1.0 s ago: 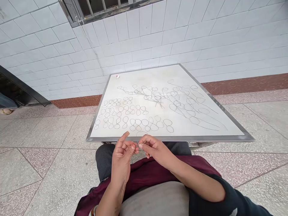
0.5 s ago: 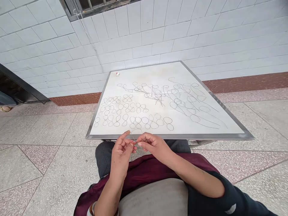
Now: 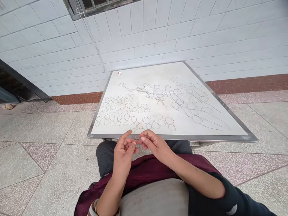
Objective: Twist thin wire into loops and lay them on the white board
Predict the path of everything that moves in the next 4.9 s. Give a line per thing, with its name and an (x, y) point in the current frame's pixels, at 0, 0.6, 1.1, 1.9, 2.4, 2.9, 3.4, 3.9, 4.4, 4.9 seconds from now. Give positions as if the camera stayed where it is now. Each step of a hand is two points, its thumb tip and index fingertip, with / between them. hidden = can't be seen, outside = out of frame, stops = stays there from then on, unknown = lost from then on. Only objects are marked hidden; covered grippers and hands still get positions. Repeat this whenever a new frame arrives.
right hand: (141, 138)/(140, 140) (141, 137)/(141, 138) (141, 138)/(140, 137) (140, 142)/(138, 133) (143, 135)/(140, 138) (144, 137)/(143, 137) (143, 137)/(144, 138) (142, 138)/(142, 140) stops

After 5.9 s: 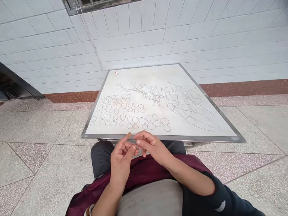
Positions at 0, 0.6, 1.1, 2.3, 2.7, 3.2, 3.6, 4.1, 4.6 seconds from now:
left hand: (135, 145)/(130, 134) (133, 145)/(134, 137) (136, 146)/(134, 135) (135, 141)/(129, 130) (136, 142)/(130, 130) (137, 143)/(127, 128) (135, 141)/(123, 126) (134, 139)/(129, 128) (135, 142)/(133, 131)
right hand: (137, 140)/(134, 138) (138, 138)/(137, 139) (138, 136)/(136, 138) (137, 137)/(136, 138) (136, 141)/(135, 142) (136, 139)/(136, 141) (137, 140)/(139, 136) (137, 141)/(137, 142) (138, 142)/(137, 143)

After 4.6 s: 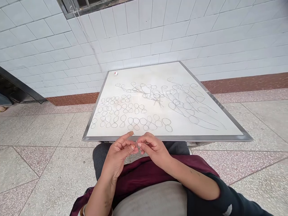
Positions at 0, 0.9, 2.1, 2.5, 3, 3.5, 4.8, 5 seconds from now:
left hand: (136, 145)/(133, 133) (135, 143)/(131, 133) (136, 142)/(129, 132) (136, 142)/(130, 131) (133, 142)/(127, 130) (134, 142)/(129, 130) (134, 143)/(133, 135) (134, 143)/(134, 136)

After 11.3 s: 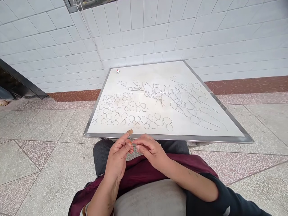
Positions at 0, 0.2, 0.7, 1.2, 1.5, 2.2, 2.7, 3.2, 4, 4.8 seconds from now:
thin wire loop piece: (134, 144) (134, 144) (135, 144) (133, 146) (133, 146) (134, 147) (134, 148) (134, 149) (136, 149) (138, 149)
left hand: (132, 142)/(131, 131) (132, 142)/(132, 131) (132, 142)/(131, 132) (130, 142)/(131, 134) (131, 142)/(132, 134) (132, 142)/(133, 134) (132, 144)/(131, 132) (133, 146)/(126, 129) (136, 148)/(128, 129) (139, 148)/(132, 126)
right hand: (138, 146)/(132, 144) (139, 145)/(134, 144) (139, 142)/(138, 147) (135, 151)/(136, 143) (134, 154)/(134, 144) (135, 148)/(137, 145) (135, 152)/(132, 143) (137, 152)/(132, 144) (142, 146)/(136, 147) (138, 148)/(138, 147)

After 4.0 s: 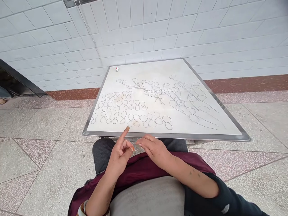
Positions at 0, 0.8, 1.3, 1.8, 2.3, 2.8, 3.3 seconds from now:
thin wire loop piece: (135, 147) (137, 147) (136, 148) (138, 145) (140, 141) (141, 138) (149, 123)
left hand: (135, 146)/(128, 128) (138, 146)/(131, 124) (138, 148)/(134, 128) (138, 144)/(136, 129) (139, 143)/(135, 131) (139, 143)/(136, 132) (131, 138)/(129, 131)
right hand: (141, 144)/(135, 145) (137, 146)/(137, 145) (137, 148)/(138, 147) (138, 144)/(140, 144) (140, 141)/(141, 141) (143, 137)/(142, 138) (150, 121)/(150, 123)

